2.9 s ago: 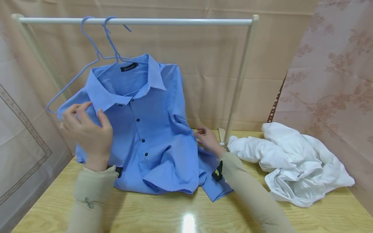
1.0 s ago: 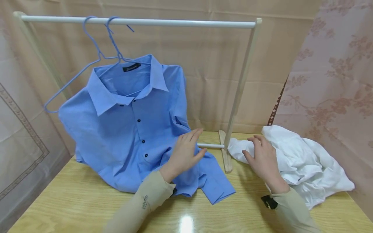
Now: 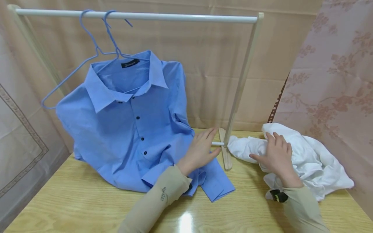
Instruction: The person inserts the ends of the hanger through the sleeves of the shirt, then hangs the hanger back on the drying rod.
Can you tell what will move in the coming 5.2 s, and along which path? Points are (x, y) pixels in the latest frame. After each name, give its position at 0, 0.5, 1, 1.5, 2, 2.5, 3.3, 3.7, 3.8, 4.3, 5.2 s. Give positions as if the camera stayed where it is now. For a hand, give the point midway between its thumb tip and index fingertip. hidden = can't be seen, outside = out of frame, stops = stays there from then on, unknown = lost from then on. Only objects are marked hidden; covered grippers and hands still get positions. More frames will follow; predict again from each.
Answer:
white button-up shirt: (298, 162) (298, 162) (298, 162) (306, 161) (305, 166) (300, 172) (277, 185) (270, 184) (263, 180) (246, 172) (235, 162)
left hand: (220, 138) (226, 141) (237, 144) (247, 146) (255, 148) (255, 149) (250, 157) (241, 149) (237, 145) (227, 135) (214, 128)
right hand: (260, 144) (268, 147) (272, 150) (273, 151) (269, 153) (267, 149) (257, 151) (248, 147) (247, 145) (244, 145) (246, 142)

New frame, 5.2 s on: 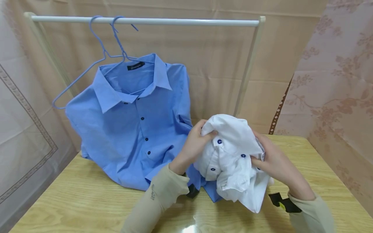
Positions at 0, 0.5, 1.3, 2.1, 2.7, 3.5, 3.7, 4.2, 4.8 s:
white button-up shirt: (231, 159) (227, 163) (221, 166) (224, 172) (221, 166) (218, 151) (218, 152) (220, 156) (220, 164)
left hand: (216, 129) (208, 131) (203, 132) (218, 155) (209, 148) (206, 134) (209, 135) (211, 144) (208, 150)
right hand: (248, 143) (241, 145) (234, 147) (234, 148) (238, 143) (232, 150) (229, 145) (228, 144) (231, 145)

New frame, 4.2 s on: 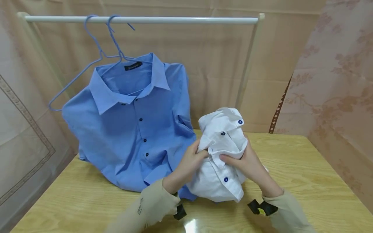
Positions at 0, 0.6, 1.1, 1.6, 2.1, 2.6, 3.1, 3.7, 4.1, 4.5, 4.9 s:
white button-up shirt: (220, 157) (221, 165) (213, 175) (211, 179) (211, 183) (213, 181) (212, 179) (215, 175) (216, 177) (212, 179) (209, 181)
left hand: (210, 145) (208, 151) (198, 143) (190, 134) (192, 138) (192, 141) (193, 136) (192, 135) (188, 133) stops
right hand: (228, 144) (231, 146) (222, 156) (216, 167) (218, 174) (224, 163) (236, 153) (252, 135) (260, 138) (237, 143) (230, 143)

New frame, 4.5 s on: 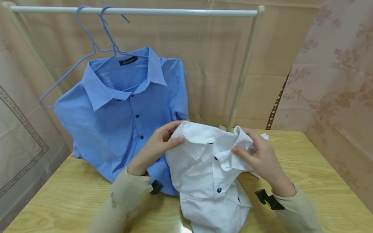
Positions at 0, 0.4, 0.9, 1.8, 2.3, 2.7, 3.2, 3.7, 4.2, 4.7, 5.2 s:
left hand: (187, 130) (185, 131) (182, 129) (181, 133) (182, 130) (184, 135) (181, 134) (144, 106) (84, 70) (81, 57) (89, 55)
right hand: (235, 140) (228, 140) (234, 132) (242, 144) (233, 140) (241, 140) (237, 142) stops

